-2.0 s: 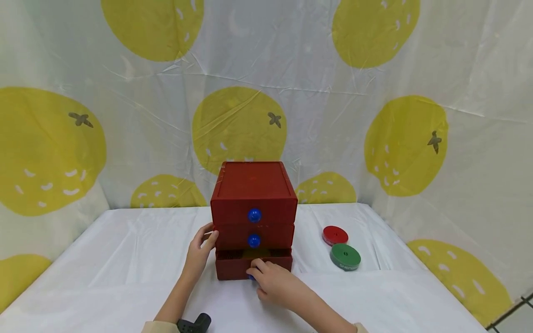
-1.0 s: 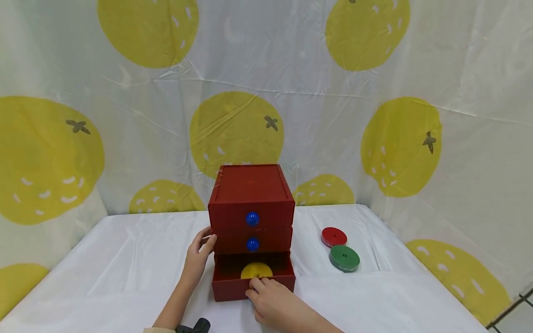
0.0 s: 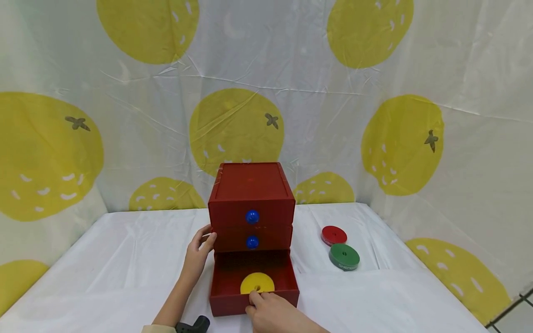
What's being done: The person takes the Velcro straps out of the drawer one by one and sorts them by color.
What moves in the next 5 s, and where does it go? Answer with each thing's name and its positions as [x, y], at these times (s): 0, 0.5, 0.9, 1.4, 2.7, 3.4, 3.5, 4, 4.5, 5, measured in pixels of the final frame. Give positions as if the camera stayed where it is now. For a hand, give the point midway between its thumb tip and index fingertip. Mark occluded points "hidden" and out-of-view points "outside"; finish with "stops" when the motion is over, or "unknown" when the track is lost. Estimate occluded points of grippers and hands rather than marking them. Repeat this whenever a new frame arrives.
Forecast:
red drawer with blue knob: [247, 299] [247, 302] [247, 303] [248, 307] [254, 307] stops
right hand: outside outside outside outside [262, 295] [265, 298] [266, 298] [268, 299] [268, 297] [269, 293]

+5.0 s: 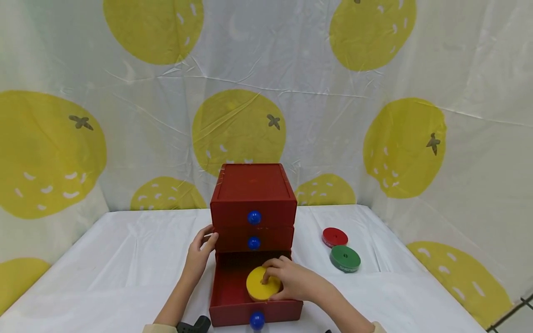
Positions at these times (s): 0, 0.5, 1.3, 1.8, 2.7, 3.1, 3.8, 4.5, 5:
yellow Velcro strap roll: [263, 283] [268, 280] [275, 272] [274, 273] [281, 269] [291, 269] [309, 268] [330, 275] [343, 278]
right hand: [270, 294] [275, 292] [284, 286] [283, 286] [289, 283] [299, 283] [316, 284] [337, 288] [350, 292]

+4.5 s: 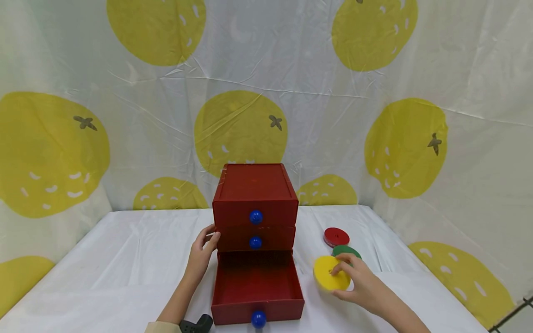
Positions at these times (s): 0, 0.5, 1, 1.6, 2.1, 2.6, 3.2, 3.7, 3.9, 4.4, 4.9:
yellow Velcro strap roll: [331, 274] [345, 278] [356, 283] [364, 283] stops
right hand: [339, 287] [351, 292] [362, 296] [371, 296] [371, 294] [371, 294] [371, 294] [366, 287] [359, 283] [346, 279] [327, 280]

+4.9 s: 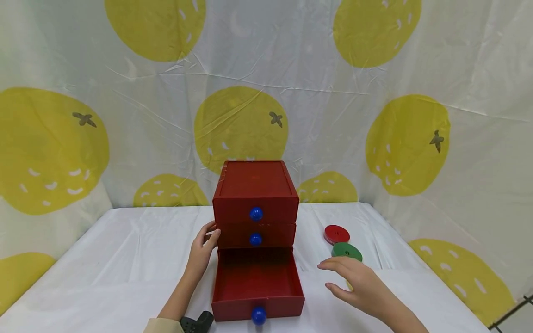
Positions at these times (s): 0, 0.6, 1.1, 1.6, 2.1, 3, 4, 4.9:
red drawer with blue knob: [258, 302] [258, 302] [258, 302] [258, 302] [258, 302] [255, 290] [254, 270] [255, 256]
right hand: [327, 278] [303, 293] [290, 299] [281, 306] [280, 307] [277, 293] [275, 272] [274, 264]

